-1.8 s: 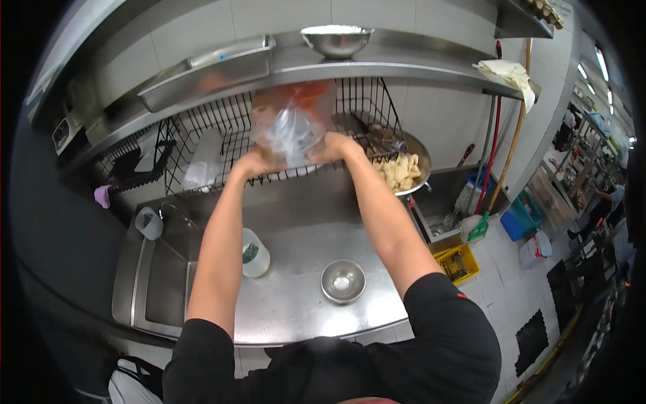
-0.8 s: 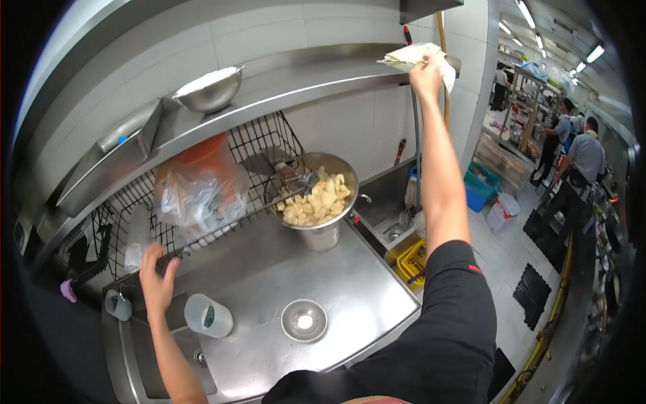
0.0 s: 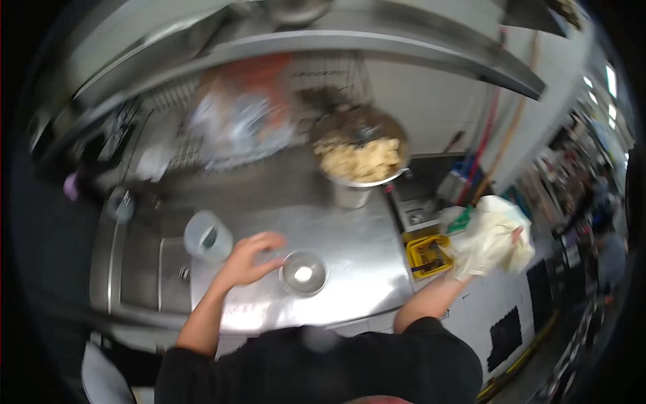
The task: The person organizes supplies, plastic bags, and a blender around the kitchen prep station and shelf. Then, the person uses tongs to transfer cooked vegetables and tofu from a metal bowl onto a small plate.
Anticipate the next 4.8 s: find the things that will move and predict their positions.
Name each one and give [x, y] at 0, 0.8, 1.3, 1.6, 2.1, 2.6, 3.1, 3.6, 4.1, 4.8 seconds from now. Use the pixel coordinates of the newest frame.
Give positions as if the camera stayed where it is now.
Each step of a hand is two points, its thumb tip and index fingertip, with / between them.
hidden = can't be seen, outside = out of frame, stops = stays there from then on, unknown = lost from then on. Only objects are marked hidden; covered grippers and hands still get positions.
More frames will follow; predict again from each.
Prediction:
clear plastic bag of supplies with orange tub: [244, 111] [244, 111] [244, 111] [238, 102] [237, 109] [234, 99] [236, 105] [240, 101] [246, 99] [248, 102]
cream cloth: [493, 236] [277, 237] [304, 216] [339, 185] [301, 129] [258, 78] hidden hidden hidden hidden
left hand: [282, 265]/[282, 245] [278, 233]/[277, 222] [270, 171]/[268, 179] [280, 142]/[279, 133] [274, 79]/[273, 78] [294, 107]/[302, 97] [293, 129]/[302, 123] [272, 118]/[276, 110] [284, 146]/[278, 142] [246, 162]/[244, 154]
right hand: [518, 231]/[509, 210] [308, 243]/[315, 204] [311, 232]/[308, 204] [340, 192]/[353, 165] [304, 132]/[322, 110] [276, 94]/[273, 90] [262, 117]/[268, 107] [285, 147]/[285, 136] [290, 114]/[294, 111] [286, 118]/[293, 106]

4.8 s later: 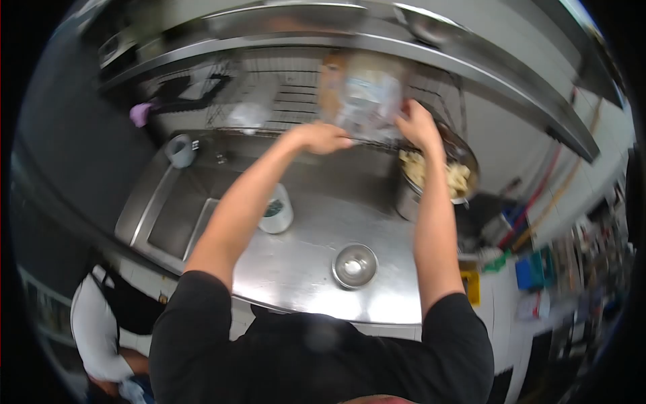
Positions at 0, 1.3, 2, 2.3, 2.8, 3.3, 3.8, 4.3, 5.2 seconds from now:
clear plastic bag of supplies with orange tub: [363, 93] [362, 96] [356, 91] [352, 89] [343, 84] stops
blender jar with black lid: [149, 38] [149, 38] [149, 38] [149, 38] [149, 38] [147, 29] [129, 37] [92, 87] [164, 137]
left hand: [351, 144]/[346, 137] [327, 89]/[324, 90] [312, 103]/[312, 100] [319, 123]/[322, 123] [232, 122]/[236, 122] [129, 24]/[126, 26] [113, 7]/[113, 15] [68, 74]/[76, 73] [102, 53]/[111, 60]
right hand: [394, 118]/[400, 110] [385, 121]/[390, 104] [397, 107]/[403, 103] [371, 125]/[379, 123] [278, 138]/[273, 131] [175, 176]/[171, 172] [154, 172]/[150, 168] [102, 105]/[126, 69] [101, 142]/[117, 108]

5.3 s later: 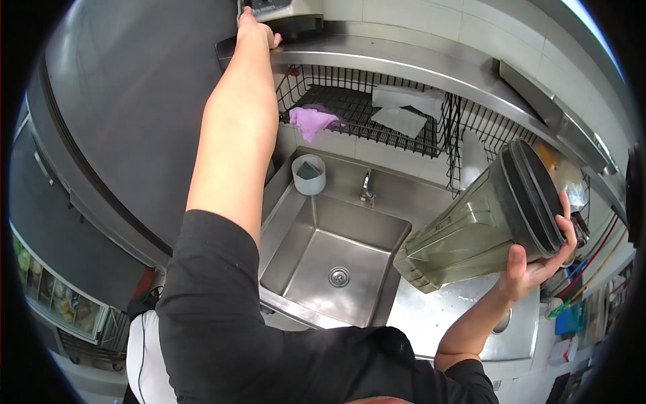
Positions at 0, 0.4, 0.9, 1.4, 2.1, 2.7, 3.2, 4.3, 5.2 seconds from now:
blender jar with black lid: [482, 224] [492, 237] [506, 251] [527, 288] hidden hidden hidden hidden hidden
cream blender base: [283, 12] [284, 2] [281, 9] [268, 17] [395, 75] hidden hidden hidden hidden
left hand: [254, 7]/[261, 26] outside/[263, 24] [261, 1]/[264, 20] [235, 17]/[240, 18] [314, 177]/[344, 132] unknown
right hand: [516, 247]/[564, 217] [514, 269]/[564, 231] [516, 284]/[564, 251] [534, 324]/[579, 293] unknown

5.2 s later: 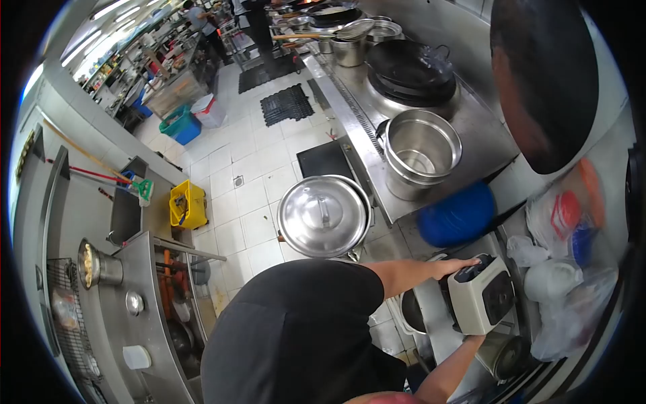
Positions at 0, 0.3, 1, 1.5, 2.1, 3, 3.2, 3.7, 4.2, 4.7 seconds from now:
cream blender base: [480, 295] [481, 292] [299, 355] stops
roll of clear plastic bags: [91, 364] [91, 364] [91, 364] [91, 364] [79, 354] [127, 286] [131, 274] [138, 247] [156, 251] [159, 276]
left hand: [478, 260]/[478, 276] [478, 263]/[465, 268] [248, 230]/[252, 232] [76, 337]/[76, 336] [82, 362]/[83, 360] [122, 301]/[128, 279] [133, 289]/[139, 267] [123, 280]/[129, 256] [123, 292]/[129, 268] [125, 281]/[134, 267]

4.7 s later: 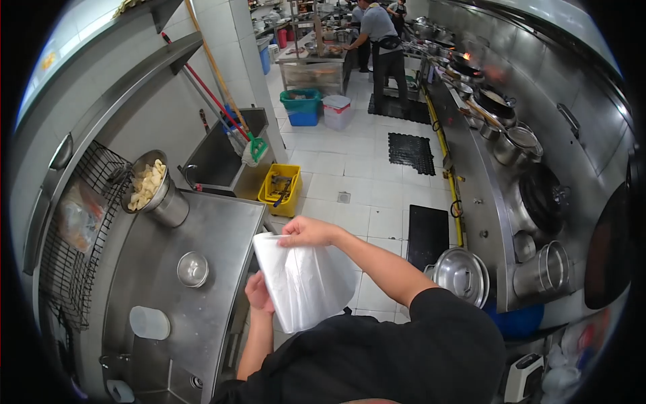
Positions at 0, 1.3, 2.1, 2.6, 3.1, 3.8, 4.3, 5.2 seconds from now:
roll of clear plastic bags: [301, 281] [75, 292] [118, 309] [118, 309] hidden hidden hidden hidden
left hand: [258, 272]/[277, 257] [50, 287]/[54, 288] [111, 318]/[116, 327] [306, 104]/[304, 103] [310, 90]/[308, 93] [277, 55]/[277, 57] [232, 96]/[233, 98] [262, 59]/[261, 61]
right hand: [283, 246]/[285, 246] [274, 200]/[275, 192] [310, 146]/[312, 145] [368, 126]/[373, 137] [344, 99]/[346, 99] [333, 45]/[335, 44] [317, 41]/[322, 40] [284, 42]/[283, 44]

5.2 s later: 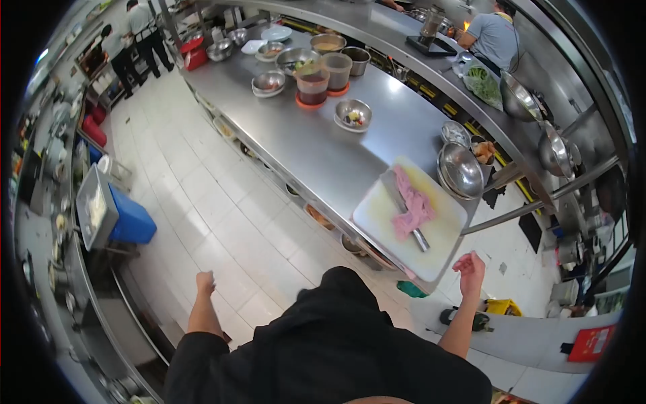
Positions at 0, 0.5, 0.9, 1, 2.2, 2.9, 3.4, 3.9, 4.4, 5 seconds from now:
metal tongs: hidden [288, 65] [288, 65] [288, 65] [288, 65] [265, 69] [261, 74] [263, 74] [247, 89] [267, 69]
metal bowl of vegetables and tofu: [298, 62] [298, 62] [298, 62] [298, 62] [298, 62] [280, 64] [275, 74] stops
broccoli floret: hidden hidden hidden hidden hidden hidden hidden [263, 74] [240, 96] [240, 96]
left hand: [211, 269]/[212, 275] [290, 186]/[295, 187] unknown
right hand: [478, 252]/[469, 259] [305, 47]/[304, 37] unknown

